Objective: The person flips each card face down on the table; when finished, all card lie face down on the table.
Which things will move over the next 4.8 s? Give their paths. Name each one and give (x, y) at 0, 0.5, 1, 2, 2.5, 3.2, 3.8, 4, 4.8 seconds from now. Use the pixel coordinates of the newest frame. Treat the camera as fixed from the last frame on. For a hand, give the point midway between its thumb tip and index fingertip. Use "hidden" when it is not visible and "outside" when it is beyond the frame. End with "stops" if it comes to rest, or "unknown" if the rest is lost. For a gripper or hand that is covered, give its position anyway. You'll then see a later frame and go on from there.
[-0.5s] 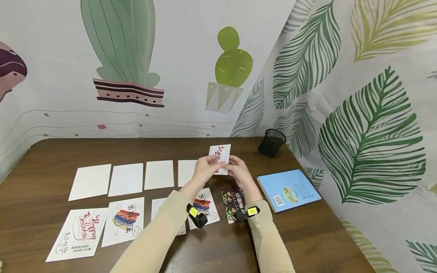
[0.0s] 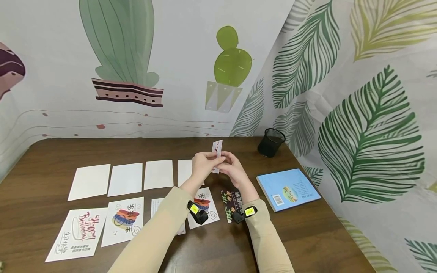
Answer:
white card with red lettering: (216, 156) (217, 157) (220, 161) (221, 168) stops
left hand: (221, 155) (217, 155) (213, 160) (210, 168) (212, 169) (210, 168) (150, 176) (125, 180) (87, 213)
right hand: (218, 159) (219, 161) (229, 163) (233, 167) (233, 167) (234, 166) (208, 167) (191, 169) (114, 200)

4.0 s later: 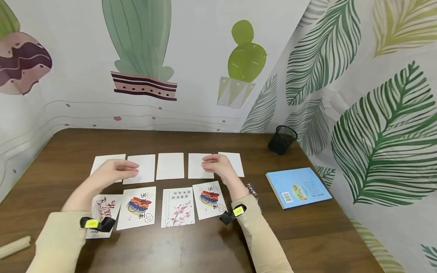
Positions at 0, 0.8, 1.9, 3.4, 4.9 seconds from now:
Happy Birthday card: (98, 216) (91, 216) (92, 209) (109, 183) (102, 188)
left hand: (139, 171) (104, 199) (97, 195) (115, 177) (90, 180)
right hand: (202, 163) (128, 188) (117, 194) (116, 180) (122, 188)

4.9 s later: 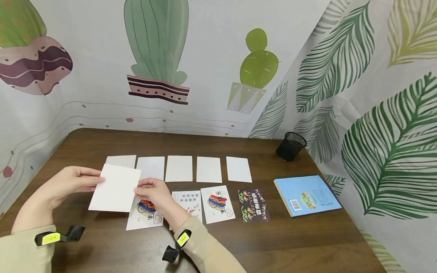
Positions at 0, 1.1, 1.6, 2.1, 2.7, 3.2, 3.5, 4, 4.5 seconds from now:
Happy Birthday card: (115, 188) (106, 203) stops
card with red and blue drawing: (146, 210) (146, 210) (146, 210) (146, 210) (146, 210) (146, 208) (145, 207) (148, 205) (148, 201)
left hand: (103, 179) (94, 195) (94, 197) (102, 189) (148, 199) (153, 201) (150, 200) (151, 195) (152, 189)
right hand: (133, 188) (125, 201) (126, 200) (130, 195) (165, 183) (170, 184) (168, 186) (160, 193) (156, 198)

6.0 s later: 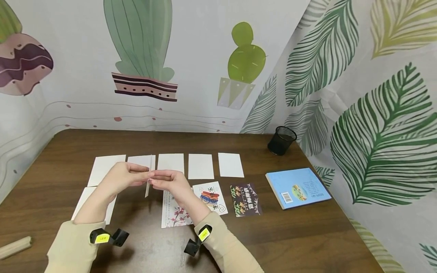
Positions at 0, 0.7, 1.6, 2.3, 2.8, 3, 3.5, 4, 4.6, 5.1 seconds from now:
card with red and blue drawing: (149, 177) (145, 178) (138, 195) (135, 202) stops
left hand: (151, 172) (133, 174) (124, 187) (121, 194) (119, 196) (119, 197) (153, 190) (172, 198) stops
right hand: (152, 177) (162, 179) (154, 193) (152, 198) (152, 198) (153, 197) (171, 182) (186, 183) (190, 182) (190, 184)

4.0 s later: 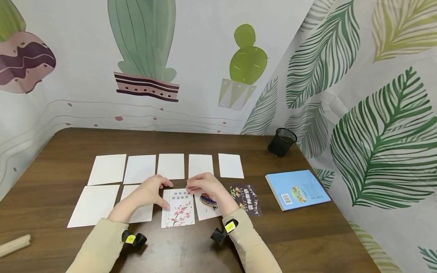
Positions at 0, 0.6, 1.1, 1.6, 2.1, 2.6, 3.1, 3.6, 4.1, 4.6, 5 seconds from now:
pink blossom card: (178, 208) (175, 203) (176, 201) (177, 200) (176, 197) (181, 184) (181, 176) (179, 174) (178, 176) (178, 175) (178, 180)
left hand: (173, 198) (170, 197) (171, 196) (171, 196) (171, 191) (175, 176) (184, 176) (184, 174) (180, 173) (168, 172) (166, 178)
right hand: (187, 183) (191, 182) (190, 184) (186, 188) (180, 191) (186, 179) (187, 171) (184, 170) (184, 171) (194, 169) (193, 172)

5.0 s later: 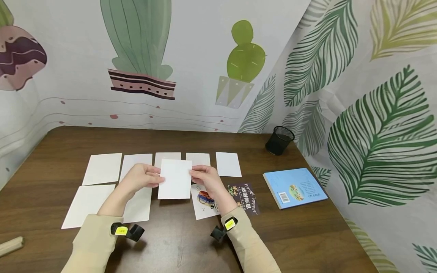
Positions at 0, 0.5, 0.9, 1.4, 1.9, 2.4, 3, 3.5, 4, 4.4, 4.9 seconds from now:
pink blossom card: (175, 179) (173, 193) (171, 196) stops
left hand: (163, 177) (159, 184) (157, 187) (156, 190) (155, 191) (155, 190) (179, 183) (190, 184) (193, 183) (200, 189) (204, 197)
right hand: (190, 171) (186, 182) (185, 186) (185, 187) (185, 187) (188, 185) (200, 179) (219, 180) stops

